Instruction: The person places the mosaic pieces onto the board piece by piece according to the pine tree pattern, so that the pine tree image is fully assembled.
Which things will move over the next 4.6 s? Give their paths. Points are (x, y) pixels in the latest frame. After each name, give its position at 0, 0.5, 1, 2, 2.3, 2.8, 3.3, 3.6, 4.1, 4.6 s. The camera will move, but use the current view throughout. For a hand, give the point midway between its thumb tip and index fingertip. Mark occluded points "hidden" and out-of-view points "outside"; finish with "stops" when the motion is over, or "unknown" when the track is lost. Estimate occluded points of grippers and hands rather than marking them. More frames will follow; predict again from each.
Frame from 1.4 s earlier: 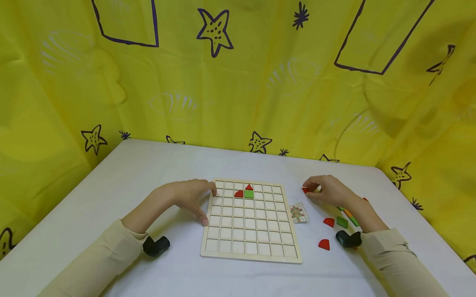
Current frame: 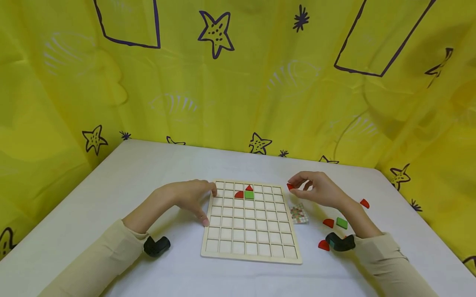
red quarter-circle tile: (291, 186) (275, 190) (263, 192) (258, 196) stops
right hand: (294, 190) (277, 193) (264, 196) (260, 197) (264, 196) (284, 196) (308, 197) (322, 198) (335, 199) (336, 201)

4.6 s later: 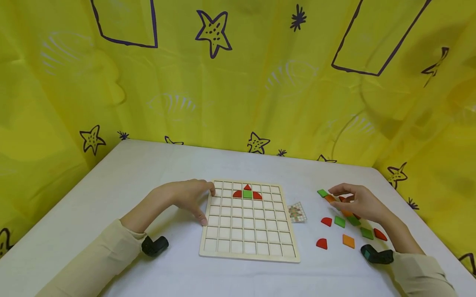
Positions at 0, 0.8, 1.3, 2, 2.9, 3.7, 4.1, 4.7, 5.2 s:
orange square tile: (329, 199) (329, 198) (329, 197) (321, 191) (293, 190) (264, 196) (256, 198) (250, 201) (248, 202)
right hand: (334, 200) (331, 199) (332, 197) (323, 194) (295, 193) (265, 198) (254, 202) (249, 205) (250, 203)

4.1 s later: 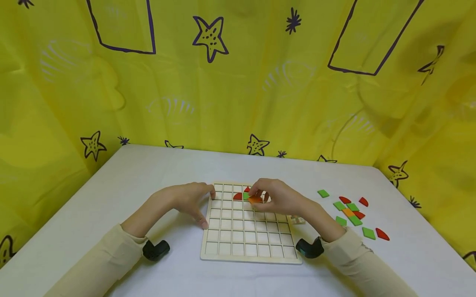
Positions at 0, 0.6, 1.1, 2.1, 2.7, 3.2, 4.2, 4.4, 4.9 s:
right hand: (254, 203) (249, 206) (250, 205) (300, 201) (322, 216) (336, 222) (348, 224) stops

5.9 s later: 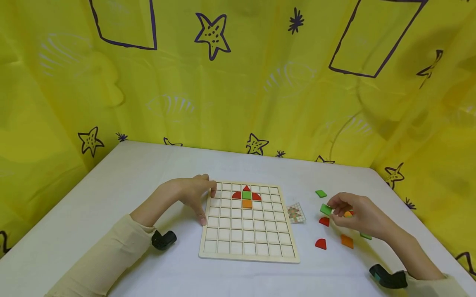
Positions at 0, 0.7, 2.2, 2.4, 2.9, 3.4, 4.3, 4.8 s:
green square tile: (326, 210) (301, 203) (259, 204) stops
right hand: (334, 216) (309, 209) (267, 207) (265, 208) (265, 208) (264, 208) (296, 203) (313, 198)

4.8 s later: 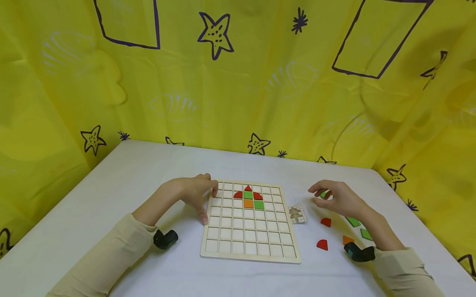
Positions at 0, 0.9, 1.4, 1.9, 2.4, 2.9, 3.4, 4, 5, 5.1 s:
green square tile: (324, 195) (322, 193) (322, 193) (322, 194) (320, 192) (315, 193) (304, 193) (289, 192) (257, 194) (254, 195)
right hand: (315, 199) (322, 197) (323, 197) (322, 196) (321, 194) (316, 195) (306, 197) (291, 195) (259, 197) (255, 199)

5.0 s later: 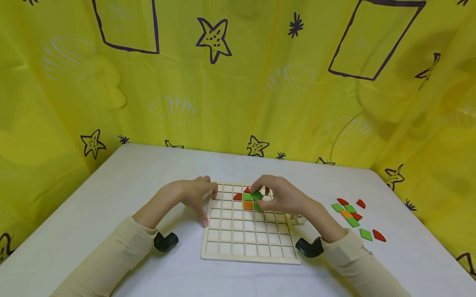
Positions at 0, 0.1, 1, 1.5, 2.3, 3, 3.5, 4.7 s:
green square tile: (257, 196) (253, 196) (239, 204) stops
right hand: (258, 198) (254, 200) (241, 206) (242, 206) (281, 205) (319, 199) (340, 193) (361, 197)

